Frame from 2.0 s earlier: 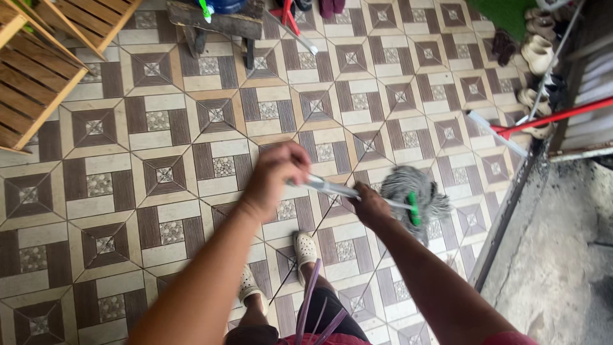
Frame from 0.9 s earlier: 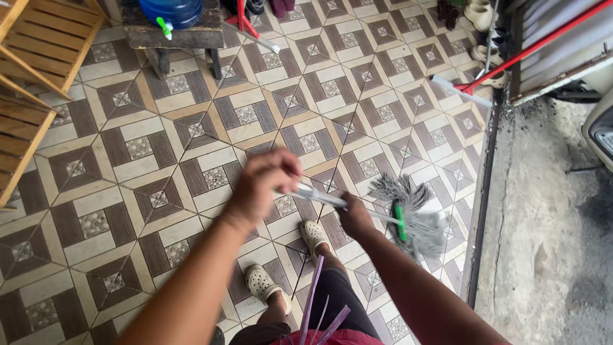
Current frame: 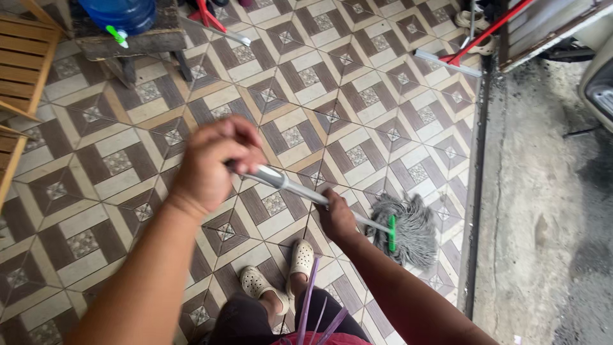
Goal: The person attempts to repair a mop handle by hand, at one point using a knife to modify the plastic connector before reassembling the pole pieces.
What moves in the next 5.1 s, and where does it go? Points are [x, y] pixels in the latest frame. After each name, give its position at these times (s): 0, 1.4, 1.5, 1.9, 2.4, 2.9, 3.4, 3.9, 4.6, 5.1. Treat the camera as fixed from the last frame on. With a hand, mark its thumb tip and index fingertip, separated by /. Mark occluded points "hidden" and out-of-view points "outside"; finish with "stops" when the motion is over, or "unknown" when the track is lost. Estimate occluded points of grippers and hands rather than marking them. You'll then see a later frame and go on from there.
grey string mop with green connector and silver pole: [391, 232] [347, 309] [381, 343] outside [336, 297] [187, 237] [128, 223] [79, 215] [244, 222] [156, 35]
left hand: [238, 148]/[251, 145] [176, 111]/[192, 107] [260, 179]/[288, 172] [325, 250]/[343, 251] [120, 169]/[147, 151] outside outside outside [44, 166]/[56, 166] [70, 147]/[75, 142]
right hand: [314, 203]/[320, 199] [274, 225]/[288, 216] [315, 255]/[327, 249] [349, 283]/[356, 283] [269, 228]/[276, 227] [144, 194]/[158, 192] [147, 198]/[167, 198] [76, 187]/[104, 182] [237, 205]/[246, 203] [158, 116]/[167, 105]

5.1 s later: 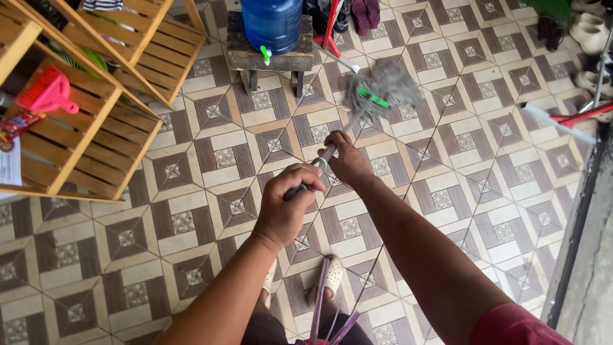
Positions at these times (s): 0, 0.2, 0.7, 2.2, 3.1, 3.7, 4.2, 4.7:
grey string mop with green connector and silver pole: [371, 98] [383, 88] [515, 193] [443, 181] [371, 253] outside outside outside
left hand: [315, 195]/[322, 193] [359, 172]/[362, 172] [444, 191]/[451, 194] [356, 178]/[366, 180] [267, 144]/[282, 155] [392, 321]/[404, 330] [486, 222]/[506, 233] outside
right hand: [320, 151]/[327, 141] [344, 138]/[354, 131] [441, 197]/[446, 190] [381, 186]/[389, 177] [333, 201]/[342, 206] [352, 342]/outside [390, 277]/[388, 281] outside

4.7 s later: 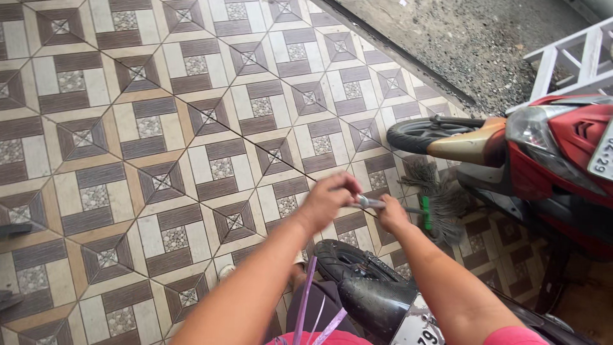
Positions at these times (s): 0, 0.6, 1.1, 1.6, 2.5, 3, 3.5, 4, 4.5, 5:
grey string mop with green connector and silver pole: [425, 213] [331, 192] [359, 230] [221, 248] outside outside outside outside outside outside
left hand: [351, 196]/[361, 191] [47, 88]/[69, 70] [178, 156]/[197, 149] unknown
right hand: [376, 209]/[379, 204] [246, 168]/[260, 164] [283, 199]/[291, 194] [156, 200]/[177, 190] [132, 314]/[150, 293] outside outside outside outside outside

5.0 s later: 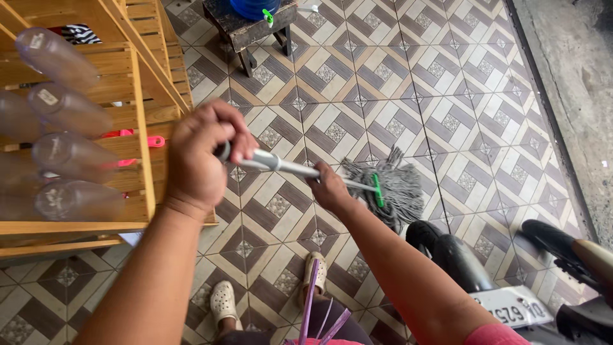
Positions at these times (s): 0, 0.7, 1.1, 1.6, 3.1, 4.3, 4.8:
grey string mop with green connector and silver pole: [377, 190] [314, 247] [336, 314] [288, 296] [337, 301] [232, 339] [375, 290]
left hand: [225, 130]/[238, 132] [170, 164]/[180, 180] [208, 254]/[217, 265] [113, 287]/[122, 296] outside outside outside/[359, 343]
right hand: [306, 178]/[314, 172] [277, 204]/[289, 201] [298, 257]/[307, 252] [266, 239]/[281, 235] [318, 292]/[321, 273] outside/[221, 337] [336, 331]/[364, 299]

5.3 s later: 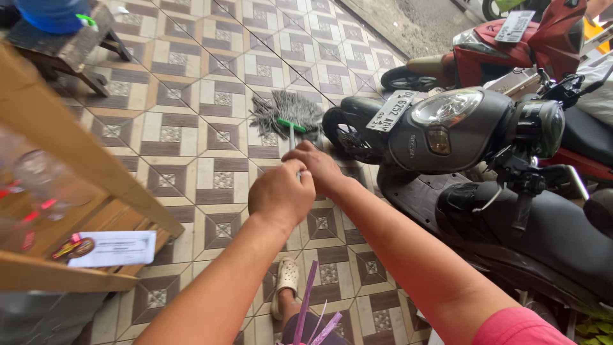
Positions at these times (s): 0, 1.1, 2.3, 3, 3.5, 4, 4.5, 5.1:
grey string mop with green connector and silver pole: [291, 127] [270, 173] [175, 262] [232, 257] [376, 254] [270, 241] outside outside
left hand: [306, 171]/[303, 171] [281, 252]/[277, 239] outside outside [317, 310]/[321, 312] outside outside outside
right hand: [297, 174]/[287, 162] [292, 250]/[286, 212] [187, 299]/[189, 271] [229, 276]/[231, 262] [326, 257]/[335, 254] [256, 260]/[253, 251] [314, 339]/[319, 319] [307, 335]/[312, 314]

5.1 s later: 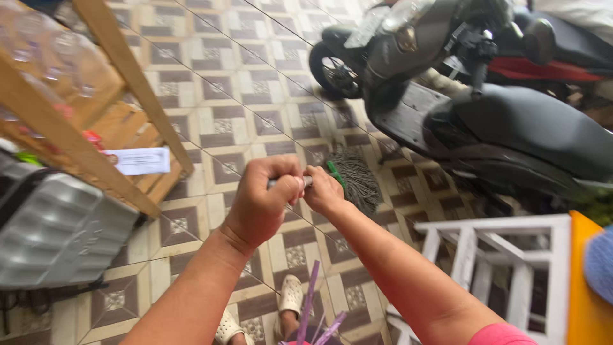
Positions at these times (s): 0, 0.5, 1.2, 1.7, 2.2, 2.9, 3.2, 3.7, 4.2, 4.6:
grey string mop with green connector and silver pole: [336, 175] [358, 154] [304, 201] [190, 263] [261, 211] [165, 250] [207, 213] outside [214, 223] [324, 198]
left hand: [295, 184]/[294, 196] [341, 160]/[339, 171] [240, 261]/[241, 271] outside [168, 284]/[177, 288] outside [101, 339]/[107, 333] unknown
right hand: [298, 187]/[302, 175] [322, 171]/[320, 161] [270, 213]/[270, 206] [187, 262]/[184, 252] [238, 227]/[238, 218] [138, 267]/[145, 252] [199, 245]/[199, 235] outside [197, 245]/[203, 231] [294, 212]/[301, 203]

